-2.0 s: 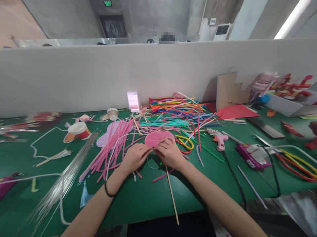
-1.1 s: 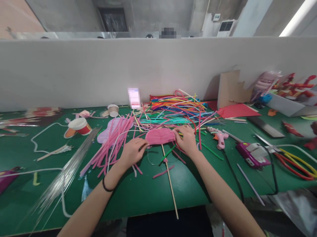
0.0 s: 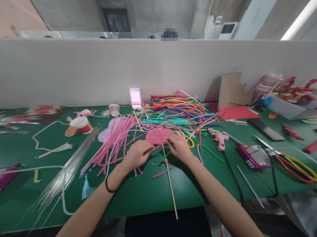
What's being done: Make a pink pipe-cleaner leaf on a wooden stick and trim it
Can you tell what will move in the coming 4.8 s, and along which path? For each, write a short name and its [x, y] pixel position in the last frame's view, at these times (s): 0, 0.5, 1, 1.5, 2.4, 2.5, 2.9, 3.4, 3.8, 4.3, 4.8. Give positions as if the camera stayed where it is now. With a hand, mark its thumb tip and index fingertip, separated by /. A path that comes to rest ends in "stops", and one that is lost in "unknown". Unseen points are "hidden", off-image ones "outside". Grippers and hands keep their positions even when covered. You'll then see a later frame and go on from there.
long pink pipe cleaner: [158, 145] [156, 147] [161, 144] [157, 145] [162, 143] [163, 142] [160, 144] [163, 142] [162, 142] [182, 130] [186, 128]
right hand: [166, 141]/[166, 141] [157, 149]/[157, 148] [174, 134]/[173, 133] [159, 142]/[156, 143] [165, 136]/[160, 135] [166, 136]/[160, 133] [163, 137]/[157, 136] [166, 136]/[161, 134] [157, 144]/[158, 149] [183, 126]/[182, 133] [183, 126]/[181, 131]

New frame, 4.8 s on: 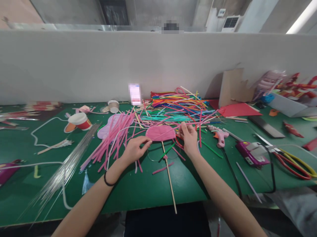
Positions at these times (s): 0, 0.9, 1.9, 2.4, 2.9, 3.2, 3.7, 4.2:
pink pipe-cleaner leaf on wooden stick: [161, 135] [161, 135] [159, 136] [157, 135] [153, 127] [157, 126] [163, 138] [163, 137]
long pink pipe cleaner: [186, 125] [189, 124] [168, 122] [179, 117] [195, 121] [194, 122] [190, 121] [185, 117]
left hand: [151, 143]/[152, 145] [163, 159]/[161, 153] [157, 154]/[149, 157] [156, 151]/[148, 154] [148, 144]/[143, 151] [153, 145]/[148, 153] [159, 147]/[155, 155] [154, 146]/[155, 144]
right hand: [183, 123]/[181, 128] [186, 123]/[184, 128] [169, 134]/[169, 138] [174, 130]/[172, 136] [194, 123]/[186, 127] [193, 123]/[187, 128] [186, 124]/[182, 129] [174, 130]/[174, 132]

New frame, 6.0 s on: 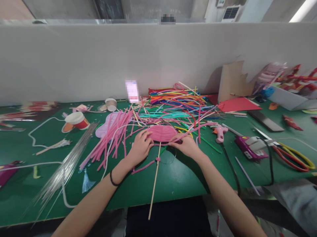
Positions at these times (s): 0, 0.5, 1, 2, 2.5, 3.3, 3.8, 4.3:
pink pipe-cleaner leaf on wooden stick: [161, 135] [157, 135] [154, 135] stops
long pink pipe cleaner: [184, 134] [178, 137] [173, 138] [173, 152] [167, 152] [166, 152] [166, 146] [164, 137]
left hand: [153, 144]/[153, 144] [145, 139]/[147, 139] [132, 130]/[134, 130] [141, 136]/[141, 138] [140, 135]/[140, 135] [148, 139]/[149, 138] [148, 143]/[151, 141] [149, 142]/[153, 141]
right hand: [169, 143]/[170, 143] [160, 147]/[161, 147] [156, 146]/[156, 146] [156, 147]/[155, 145] [154, 145]/[152, 144] stops

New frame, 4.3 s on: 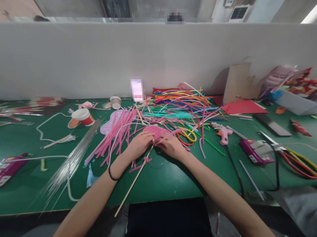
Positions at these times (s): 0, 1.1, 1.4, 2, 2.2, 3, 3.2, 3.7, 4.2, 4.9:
pink pipe-cleaner leaf on wooden stick: [156, 134] [156, 134] [156, 134] [156, 134] [156, 134] [156, 133] [155, 131] [155, 129] [155, 129] [154, 122]
long pink pipe cleaner: [167, 136] [168, 141] [163, 128] [154, 126] [151, 126] [142, 131] [141, 128] [140, 129] [140, 129] [135, 127]
left hand: [153, 141]/[156, 140] [152, 142]/[154, 143] [153, 142]/[154, 143] [156, 142]/[154, 143] [156, 142]/[154, 139] [148, 134]/[146, 135] [146, 132]/[144, 134] [145, 130]/[141, 132] [144, 130]/[141, 132] [145, 128]/[142, 129]
right hand: [157, 145]/[154, 143] [155, 145]/[154, 144] [155, 144]/[156, 144] [156, 142]/[155, 142] [156, 143]/[154, 142] [164, 138]/[166, 140] [164, 139]/[167, 141] [163, 140]/[165, 142] [163, 139]/[165, 141] [167, 130]/[168, 131]

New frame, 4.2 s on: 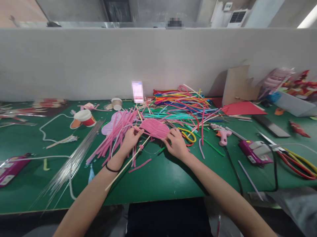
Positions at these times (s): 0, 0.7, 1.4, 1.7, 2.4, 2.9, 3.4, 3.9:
pink pipe-cleaner leaf on wooden stick: [155, 130] [155, 123] [155, 123] [157, 123] [157, 124] [159, 125] [164, 126] [163, 127]
left hand: [145, 130]/[141, 133] [145, 128]/[142, 129] [145, 128]/[142, 130] [146, 129]/[143, 130] [146, 129]/[143, 130] [147, 129]/[145, 131] [140, 129]/[129, 116] [139, 128]/[141, 124]
right hand: [164, 139]/[165, 142] [167, 131]/[168, 132] [164, 134]/[162, 137] [163, 134]/[161, 138] [163, 135]/[161, 134] [163, 135]/[161, 133] [169, 130]/[167, 130] [168, 131]/[165, 130]

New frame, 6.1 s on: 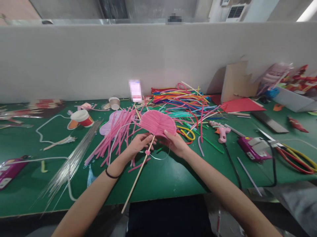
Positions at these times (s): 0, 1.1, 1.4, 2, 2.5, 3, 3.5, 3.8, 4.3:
pink pipe-cleaner leaf on wooden stick: [158, 124] [153, 131] [151, 132] [151, 133] [152, 132] [153, 129] [153, 130] [153, 128] [150, 129]
left hand: [154, 136]/[155, 141] [153, 141]/[148, 146] [152, 143]/[148, 144] [153, 145]/[150, 144] [154, 142]/[150, 139] [153, 137]/[149, 138] [153, 140]/[150, 141] [153, 139]/[150, 139] [156, 138]/[157, 142]
right hand: [164, 132]/[161, 131] [158, 144]/[158, 144] [159, 144]/[158, 145] [160, 142]/[160, 144] [160, 138]/[161, 140] [161, 137]/[162, 140] [162, 136]/[163, 139] [163, 136]/[164, 138] [160, 138]/[160, 139]

